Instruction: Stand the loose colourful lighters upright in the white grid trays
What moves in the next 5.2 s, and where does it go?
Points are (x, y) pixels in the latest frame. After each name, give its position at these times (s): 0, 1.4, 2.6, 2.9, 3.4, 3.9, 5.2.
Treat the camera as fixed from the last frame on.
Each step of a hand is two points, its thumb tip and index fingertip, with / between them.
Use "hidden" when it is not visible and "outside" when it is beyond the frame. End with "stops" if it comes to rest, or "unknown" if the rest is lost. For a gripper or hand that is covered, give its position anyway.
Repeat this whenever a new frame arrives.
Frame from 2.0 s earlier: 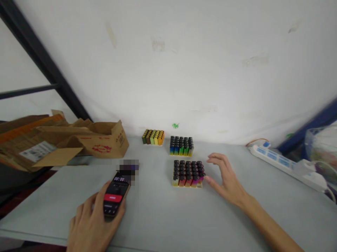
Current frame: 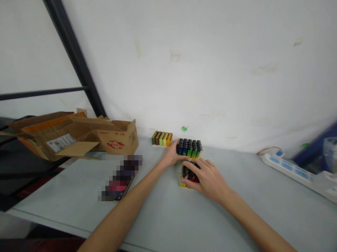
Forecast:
white grid tray: (190, 156) (185, 162) (185, 172) (216, 191) (249, 191) (244, 189) (246, 185)
white grid tray: (190, 185) (220, 173) (214, 163) stops
bunch of blue, green and gold lighters: (190, 148) (185, 152) (186, 161) (219, 178) (260, 183) (255, 184) (263, 189)
bunch of red, purple and gold lighters: (190, 174) (219, 161) (214, 152) stops
left hand: (189, 158)/(182, 138) (185, 164)/(184, 146) (189, 179)/(190, 158) (213, 188)/(211, 160) (251, 179)/(243, 171) (247, 176)/(247, 171) (262, 206)/(252, 172)
right hand: (183, 181)/(183, 165) (211, 160)/(213, 148) (181, 166)/(185, 154) (212, 170)/(211, 160) (250, 168)/(244, 171) (248, 163)/(242, 169) (250, 172)/(240, 169)

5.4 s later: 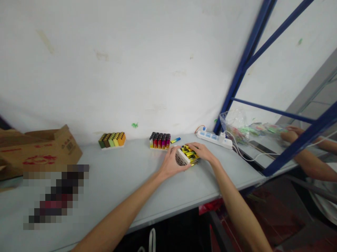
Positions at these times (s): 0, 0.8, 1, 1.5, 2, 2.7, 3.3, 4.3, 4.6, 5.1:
white grid tray: (182, 157) (182, 159) (183, 159) (181, 159) (180, 160) (180, 159) (179, 160) (180, 159) (176, 161) (149, 172)
bunch of blue, green and gold lighters: (190, 154) (191, 155) (190, 155) (191, 157) (191, 157) (196, 155) (196, 158) (198, 156) (198, 157) (195, 159)
left hand: (189, 166)/(182, 147) (189, 166)/(182, 148) (189, 166)/(182, 147) (188, 166)/(183, 148) (186, 168)/(180, 149) (188, 167)/(182, 147) (186, 169)/(180, 148) (187, 167)/(180, 147) (182, 169)/(176, 151) (148, 180)/(148, 165)
right hand: (188, 145)/(185, 147) (190, 144)/(185, 145) (190, 148)/(182, 145) (183, 151)/(178, 148) (186, 149)/(182, 147) (181, 153)/(175, 148) (184, 151)/(179, 148) (180, 158)/(174, 150) (181, 155)/(175, 150) (185, 148)/(181, 146)

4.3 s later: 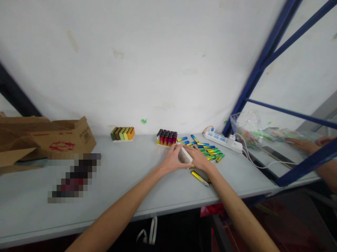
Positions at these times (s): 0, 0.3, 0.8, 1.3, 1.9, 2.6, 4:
white grid tray: (185, 156) (181, 158) (154, 166) (136, 157) (133, 151) stops
white grid tray: (166, 145) (166, 145) (166, 145) (166, 145) (164, 146) (172, 153) (181, 152)
bunch of blue, green and gold lighters: (203, 155) (203, 156) (200, 158) (201, 153) (212, 152) stops
bunch of red, purple and gold lighters: (167, 137) (167, 137) (167, 137) (167, 137) (163, 138) (173, 145) (188, 149)
left hand: (192, 166)/(185, 146) (186, 167)/(182, 149) (153, 174)/(153, 160) (141, 166)/(137, 153) (158, 148)/(150, 133) (176, 159)/(164, 138) (187, 162)/(182, 142)
right hand: (185, 156)/(180, 148) (186, 153)/(181, 149) (191, 147)/(187, 144) (198, 176)/(194, 165) (155, 139)/(157, 129) (163, 138)/(170, 136) (185, 136)/(185, 139)

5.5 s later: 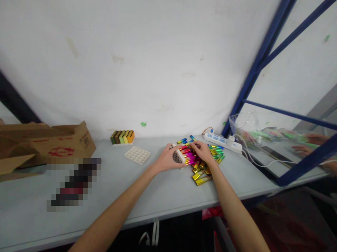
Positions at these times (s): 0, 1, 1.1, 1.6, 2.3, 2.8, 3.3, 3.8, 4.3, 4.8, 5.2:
white grid tray: (137, 155) (137, 155) (137, 155) (137, 155) (137, 155) (137, 155) (137, 155) (137, 155) (130, 156) (140, 159) (143, 159)
white grid tray: (179, 157) (177, 157) (177, 157) (175, 158) (171, 160) (171, 160) (157, 165) (152, 181) (128, 173) (142, 170) (145, 169)
bunch of red, purple and gold lighters: (189, 155) (188, 156) (188, 156) (188, 156) (189, 157) (196, 154) (197, 156) (194, 157) (186, 161) stops
left hand: (185, 166)/(183, 146) (183, 167)/(180, 145) (183, 167)/(180, 145) (181, 169)/(178, 147) (177, 171)/(173, 148) (177, 172)/(174, 149) (165, 177)/(162, 158) (146, 191)/(150, 176) (126, 183)/(126, 171) (141, 182)/(143, 155) (143, 179)/(142, 159)
right hand: (191, 143)/(190, 146) (183, 150)/(177, 147) (185, 149)/(179, 147) (185, 148)/(181, 147) (182, 152)/(178, 149) (173, 160)/(168, 155) (175, 157)/(171, 153) (170, 160)/(168, 158) (137, 162)/(136, 158) (144, 163)/(144, 158) (146, 162)/(151, 157)

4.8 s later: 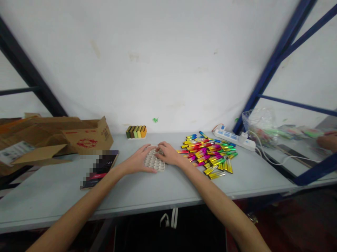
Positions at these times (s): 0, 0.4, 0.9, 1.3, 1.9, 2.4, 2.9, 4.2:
white grid tray: (156, 150) (159, 150) (161, 148) (164, 150) (163, 150) (161, 150) (157, 148) hidden
white grid tray: (155, 162) (158, 162) (144, 154) (157, 152) stops
left hand: (155, 172)/(156, 148) (156, 170)/(155, 152) (145, 160)/(143, 149) (156, 159)/(155, 151) (156, 158)/(158, 149) (156, 161)/(158, 148) (152, 162)/(154, 144) (153, 162)/(153, 149)
right hand: (156, 155)/(156, 151) (158, 155)/(162, 150) (163, 154)/(163, 144) (161, 161)/(163, 135) (164, 159)/(161, 137) (164, 161)/(160, 143) (166, 161)/(160, 144) (197, 155)/(194, 152)

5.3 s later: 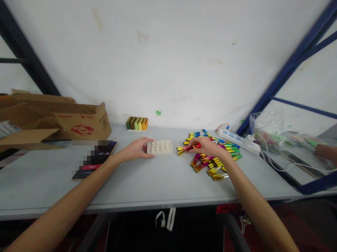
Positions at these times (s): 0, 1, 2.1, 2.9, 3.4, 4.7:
red and gold lighter: (185, 150) (163, 141) hidden (159, 142) (157, 142) (155, 140)
red and gold lighter: hidden hidden hidden (187, 149) (187, 149) (178, 137)
left hand: (154, 156)/(155, 143) (158, 157)/(157, 140) (159, 160)/(156, 147) (160, 163)/(158, 149) (160, 161)/(156, 149) (158, 160)/(154, 148)
right hand: (190, 151)/(189, 148) (161, 134)/(158, 135) unknown

